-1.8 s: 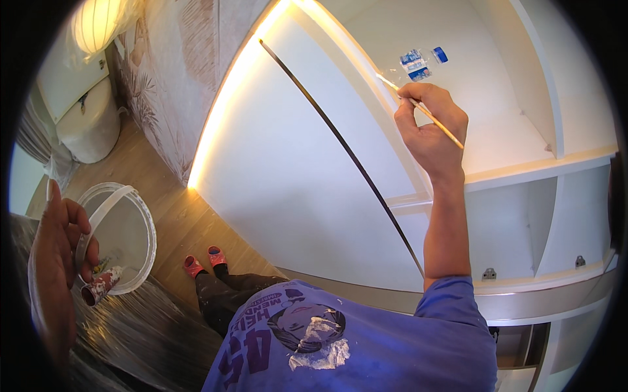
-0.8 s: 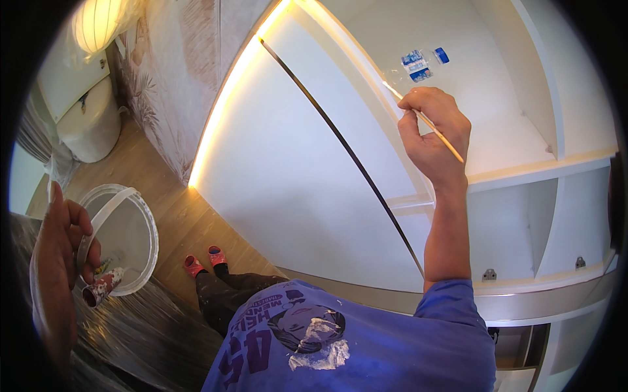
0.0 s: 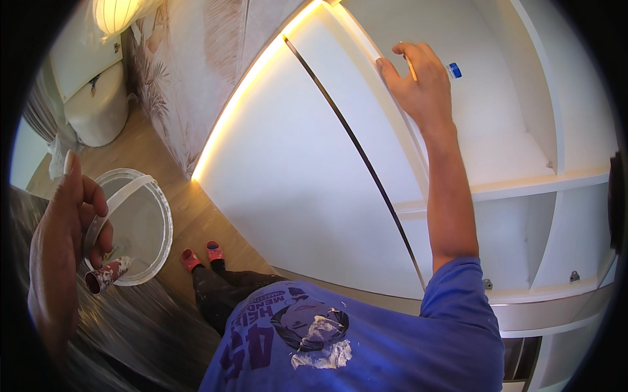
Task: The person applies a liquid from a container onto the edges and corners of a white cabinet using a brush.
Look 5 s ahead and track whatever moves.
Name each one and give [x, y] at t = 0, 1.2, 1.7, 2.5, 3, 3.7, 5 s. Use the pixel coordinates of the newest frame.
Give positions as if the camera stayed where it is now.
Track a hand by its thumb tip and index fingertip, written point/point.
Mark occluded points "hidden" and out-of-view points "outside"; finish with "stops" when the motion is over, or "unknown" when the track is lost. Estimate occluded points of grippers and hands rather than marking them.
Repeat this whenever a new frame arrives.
thin wooden paintbrush: [410, 66] [268, 248] [279, 236] hidden hidden [217, 237] [455, 179]
white plastic paint bucket: [129, 227] [135, 236] [130, 236] [128, 292] [124, 289] [123, 270] [135, 241]
left hand: [71, 154]/[95, 210] [75, 163]/[105, 215] [70, 167]/[100, 219] [96, 155]/[124, 222] [88, 151]/[121, 221] [89, 143]/[120, 214] [76, 167]/[101, 219]
right hand: [385, 61]/[398, 52] [263, 265]/[259, 246] [273, 243]/[271, 233] [132, 259]/[124, 252] [120, 256]/[114, 245] [220, 241]/[202, 239] [442, 171]/[443, 166]

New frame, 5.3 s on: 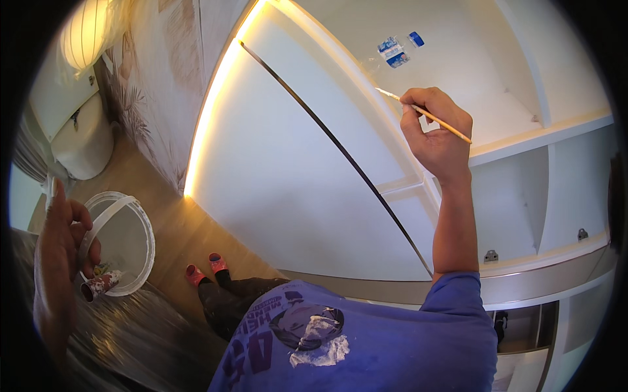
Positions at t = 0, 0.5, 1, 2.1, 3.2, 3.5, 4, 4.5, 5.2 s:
thin wooden paintbrush: [425, 113] [420, 109] [418, 102] [414, 104] [400, 87] [401, 91] [408, 84] [407, 75] [404, 77]
right hand: [411, 107]/[409, 102] [406, 105]/[404, 101] [402, 99]/[401, 94] [403, 101]/[398, 94] [387, 83]/[383, 78] [389, 87]/[386, 81] [391, 84]/[389, 81] [387, 73]/[386, 71] unknown

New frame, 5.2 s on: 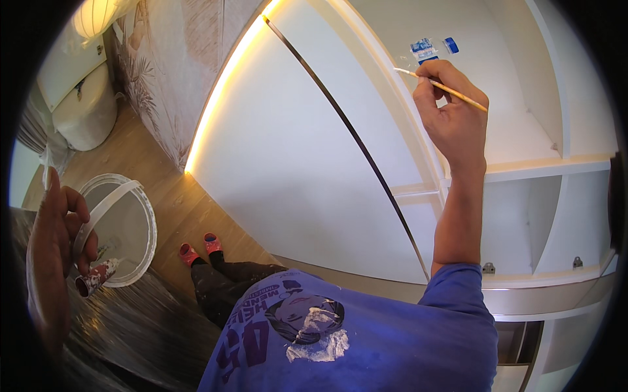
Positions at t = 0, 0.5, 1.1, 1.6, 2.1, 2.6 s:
thin wooden paintbrush: [443, 88] [441, 89] [444, 89] [448, 101] [446, 94] [444, 83]

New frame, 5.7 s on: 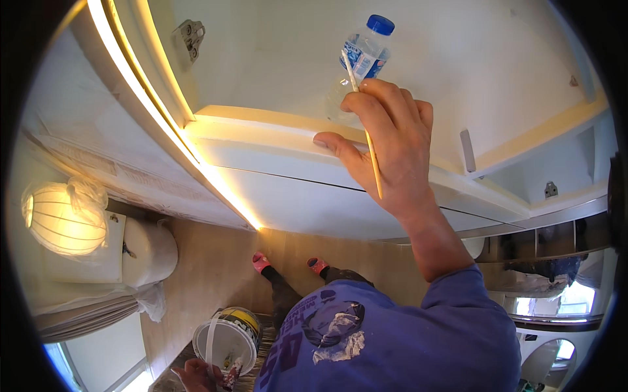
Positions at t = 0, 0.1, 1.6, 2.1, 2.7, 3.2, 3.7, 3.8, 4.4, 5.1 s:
thin wooden paintbrush: [365, 125] [365, 128] [383, 264] [385, 292] [370, 294] [455, 323] [413, 366] [414, 371] [401, 387] hidden
white plastic paint bucket: [228, 343] [224, 341] [268, 282] [304, 263] [323, 283] [324, 293] [325, 313] [331, 319] [406, 383] outside
left hand: [171, 365]/[204, 353] [171, 362]/[202, 353] [218, 283]/[238, 289] [298, 251]/[300, 271] [329, 265]/[318, 281] [334, 273]/[322, 288] [342, 286]/[327, 300] [351, 287]/[335, 302] [477, 348]/[429, 369] [472, 391]/outside
right hand: [330, 142]/[347, 109] [335, 144]/[352, 113] [374, 269]/[378, 262] [388, 292]/[382, 295] [378, 293]/[367, 292] [448, 322]/[448, 317] [405, 361]/[402, 360] [402, 369]/[398, 363] [393, 382]/[395, 372] [386, 374]/[376, 364]

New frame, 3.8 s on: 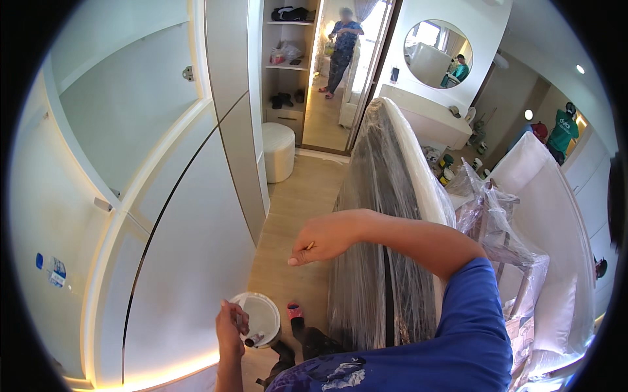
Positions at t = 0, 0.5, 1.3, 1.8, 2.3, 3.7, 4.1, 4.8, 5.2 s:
thin wooden paintbrush: [309, 246] [295, 276] hidden hidden [311, 284] hidden hidden [294, 288] [286, 291]
white plastic paint bucket: [256, 319] [240, 291] [329, 275] [316, 274] [264, 290] [319, 281] [311, 276] [251, 296] [218, 307]
left hand: [221, 301]/[239, 315] [186, 224]/[238, 261] [259, 210]/[310, 251] [249, 212]/[303, 250] [201, 205]/[265, 245] [244, 197]/[306, 240] [238, 197]/[298, 239] [183, 237]/[240, 265] [154, 256]/[206, 275]
right hand: [292, 265]/[301, 262] [282, 286]/[273, 282] [276, 292]/[278, 294] [289, 289]/[271, 290] [300, 293]/[287, 292] [290, 285]/[285, 286] [286, 282]/[282, 282] [298, 292]/[287, 293] [295, 292]/[282, 295]

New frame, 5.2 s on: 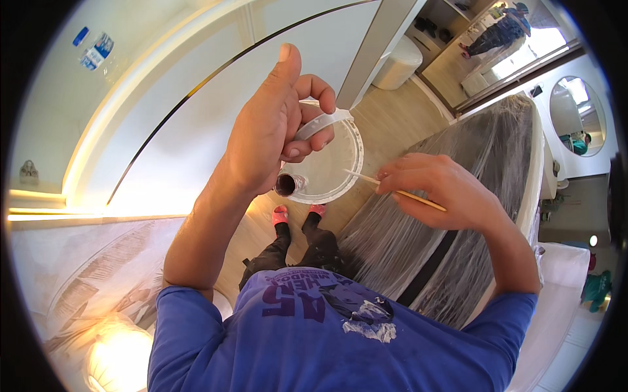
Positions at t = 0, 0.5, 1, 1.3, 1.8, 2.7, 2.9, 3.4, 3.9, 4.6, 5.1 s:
thin wooden paintbrush: [395, 190] [390, 199] [335, 168] [319, 158] [292, 142] [191, 83] [188, 84] [201, 67] [193, 71] [176, 93] [171, 99]
white plastic paint bucket: [320, 157] [285, 183] [254, 185] [232, 188] [223, 205] [236, 213] [236, 213] [232, 215] stops
left hand: [280, 41]/[327, 110] [250, 94]/[298, 143] [211, 132]/[258, 165] [176, 155]/[222, 179] [163, 191]/[201, 206] [193, 204]/[222, 219] [193, 204]/[223, 219] [191, 205]/[221, 219] stops
right hand: [405, 198]/[388, 191] [389, 202]/[377, 195] [333, 162]/[327, 171] [314, 157]/[308, 166] [305, 137]/[291, 138] [184, 82]/[174, 71] [183, 82]/[171, 72] [190, 69]/[182, 57] [184, 74]/[177, 62] [171, 90]/[160, 78] [165, 96]/[156, 84]

